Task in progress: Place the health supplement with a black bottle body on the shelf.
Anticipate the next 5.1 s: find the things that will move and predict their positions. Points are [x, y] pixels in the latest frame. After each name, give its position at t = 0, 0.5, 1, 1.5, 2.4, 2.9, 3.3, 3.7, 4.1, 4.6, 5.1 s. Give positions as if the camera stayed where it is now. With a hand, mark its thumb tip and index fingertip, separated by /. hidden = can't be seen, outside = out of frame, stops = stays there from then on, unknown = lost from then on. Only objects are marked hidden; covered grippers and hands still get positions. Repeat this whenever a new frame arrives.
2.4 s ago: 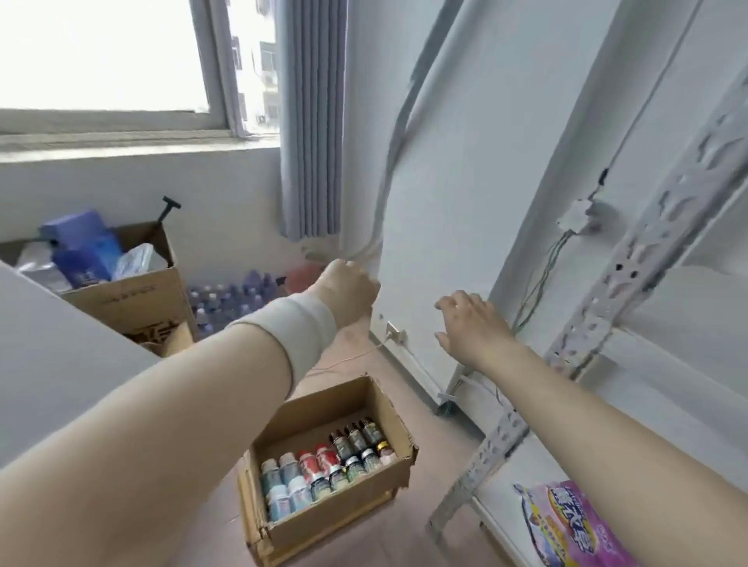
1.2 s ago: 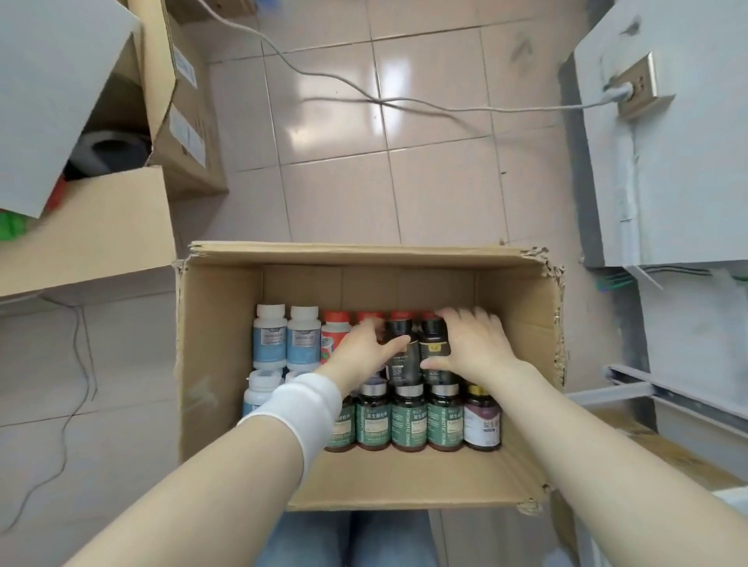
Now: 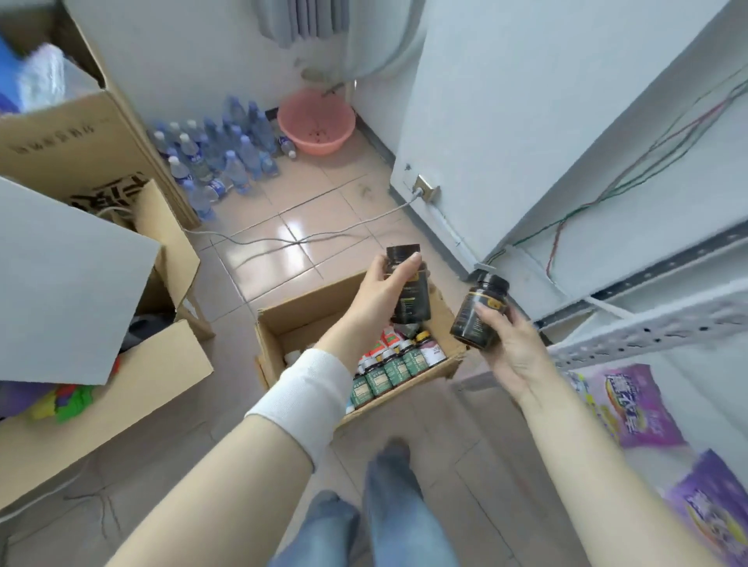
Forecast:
black supplement bottle: [408, 285] hidden hidden hidden outside outside outside stops
black supplement bottle: [479, 311] hidden hidden hidden outside outside hidden hidden hidden hidden hidden

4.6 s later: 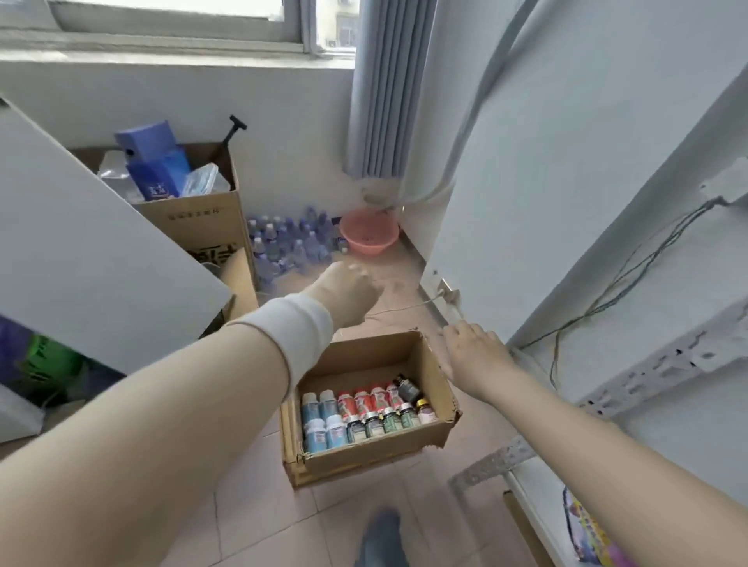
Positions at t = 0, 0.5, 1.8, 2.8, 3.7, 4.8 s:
black supplement bottle: [408, 390] [408, 390] [374, 377] [406, 357] hidden hidden
black supplement bottle: hidden [408, 361] [406, 391] [437, 393] hidden hidden
left hand: [366, 307]/[376, 283] [386, 376]/[375, 373] [362, 372]/[356, 373] [390, 334]/[398, 337] unknown
right hand: [438, 353]/[441, 325] [410, 373]/[412, 364] [410, 391]/[406, 372] [433, 390]/[440, 383] unknown

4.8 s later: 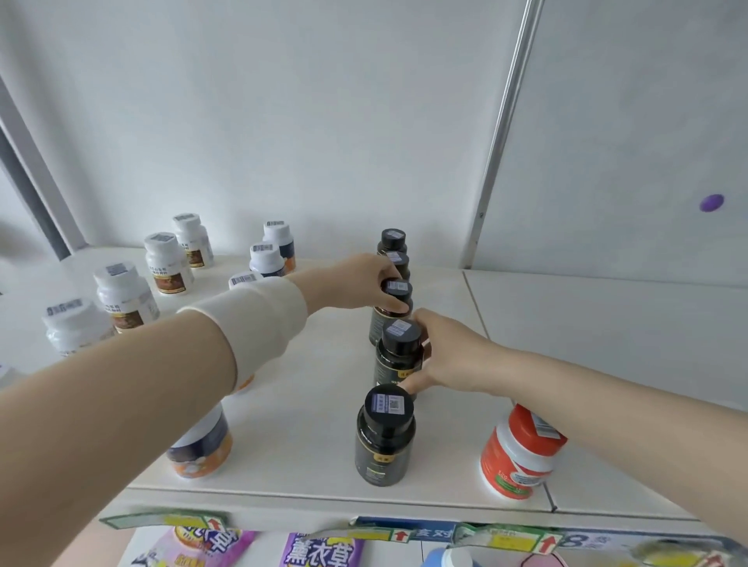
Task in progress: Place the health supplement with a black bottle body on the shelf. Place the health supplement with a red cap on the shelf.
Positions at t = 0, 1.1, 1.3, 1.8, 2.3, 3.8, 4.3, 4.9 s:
black supplement bottle: [392, 311] [397, 293] stops
black supplement bottle: [399, 354] [394, 330] stops
left hand: [409, 306]/[398, 286] [316, 278]/[324, 238] [162, 328]/[190, 267] outside outside outside outside outside
right hand: [391, 385]/[394, 327] [380, 333]/[412, 287] [296, 369]/[322, 300] outside outside outside outside unknown

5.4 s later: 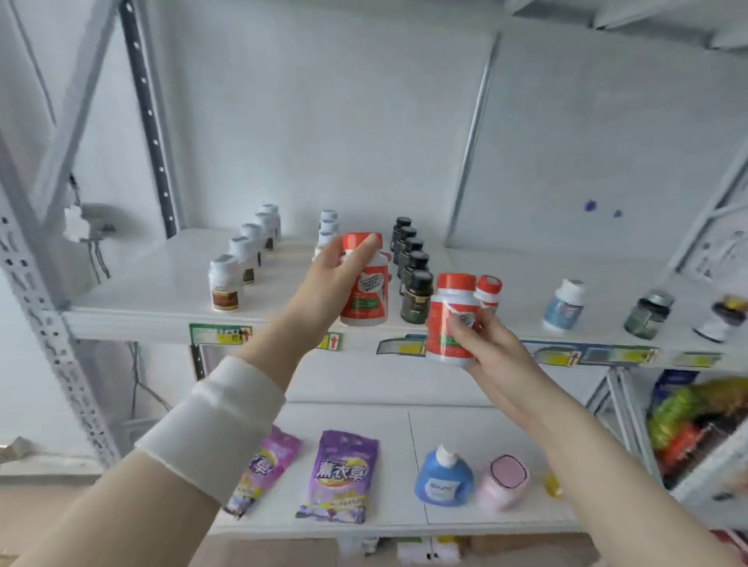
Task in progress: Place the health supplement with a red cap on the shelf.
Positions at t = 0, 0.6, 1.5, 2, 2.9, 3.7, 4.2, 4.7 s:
red-capped supplement bottle: [363, 279] [456, 218] [441, 238] [441, 236] [442, 230] stops
red-capped supplement bottle: [452, 319] [494, 236] [446, 261] [445, 261] [446, 245] stops
left hand: [375, 238]/[379, 243] [477, 197]/[466, 201] [453, 231]/[442, 227] [451, 231]/[443, 220] [354, 233]/[356, 210] outside outside outside
right hand: [443, 315]/[436, 304] [483, 231]/[493, 217] [443, 254]/[452, 239] [443, 257]/[449, 244] [408, 253]/[409, 231] outside outside outside

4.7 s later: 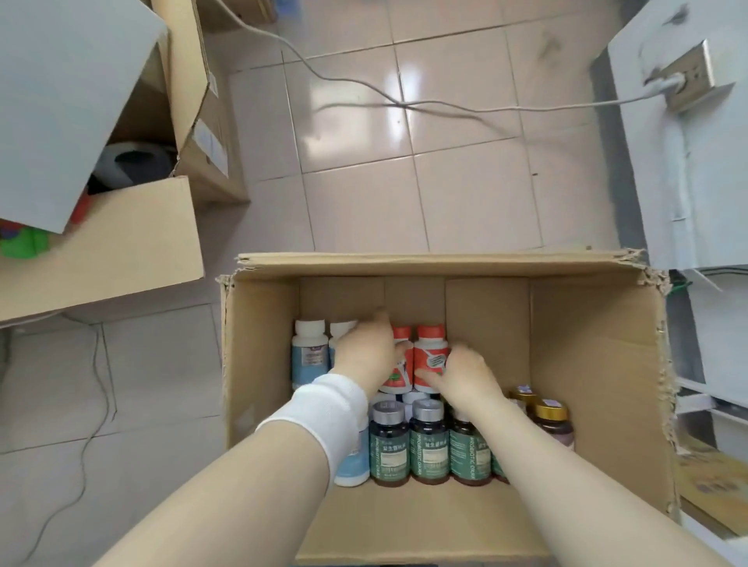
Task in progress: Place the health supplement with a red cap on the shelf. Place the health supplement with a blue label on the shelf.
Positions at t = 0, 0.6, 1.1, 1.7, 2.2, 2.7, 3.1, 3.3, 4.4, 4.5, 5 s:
red-capped supplement bottle: [430, 358] [471, 361] outside hidden hidden hidden hidden hidden hidden hidden hidden
left hand: [407, 337]/[382, 314] [412, 344]/[397, 317] unknown
right hand: [413, 369]/[440, 358] [452, 374]/[475, 365] outside unknown

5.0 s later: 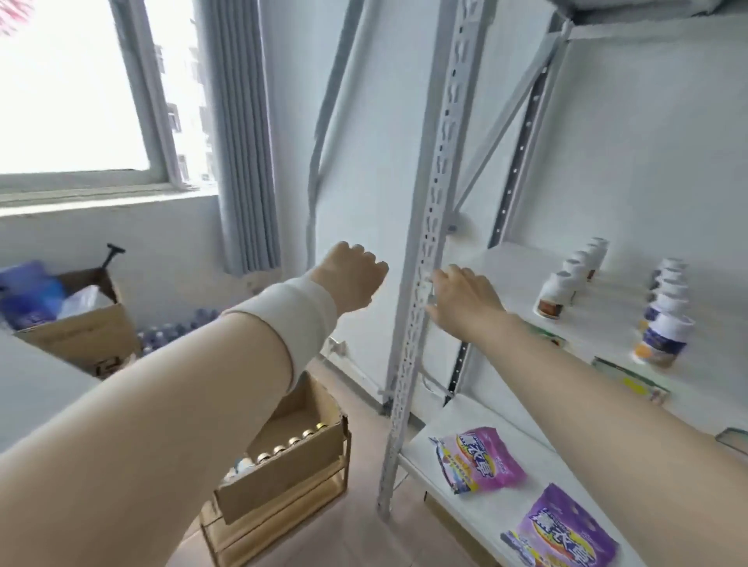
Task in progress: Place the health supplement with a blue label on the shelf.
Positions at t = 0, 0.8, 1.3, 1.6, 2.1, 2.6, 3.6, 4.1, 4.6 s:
white bottle with blue label: hidden hidden hidden [228, 471] [233, 460] [266, 374] [567, 366] outside outside
white bottle with blue label: hidden [239, 458] [239, 458] [239, 459] [263, 441] [294, 381] [665, 447] outside outside
left hand: [372, 287]/[375, 265] [207, 409]/[206, 407] [224, 442]/[221, 439] [223, 455]/[223, 455] [241, 450]/[230, 451] [266, 367]/[262, 363] [573, 332]/[587, 343] outside outside
right hand: [427, 297]/[435, 276] [242, 401]/[247, 394] [237, 450]/[251, 446] [233, 467]/[244, 468] [258, 446]/[269, 444] [287, 389]/[301, 383] [635, 460]/[666, 452] outside outside

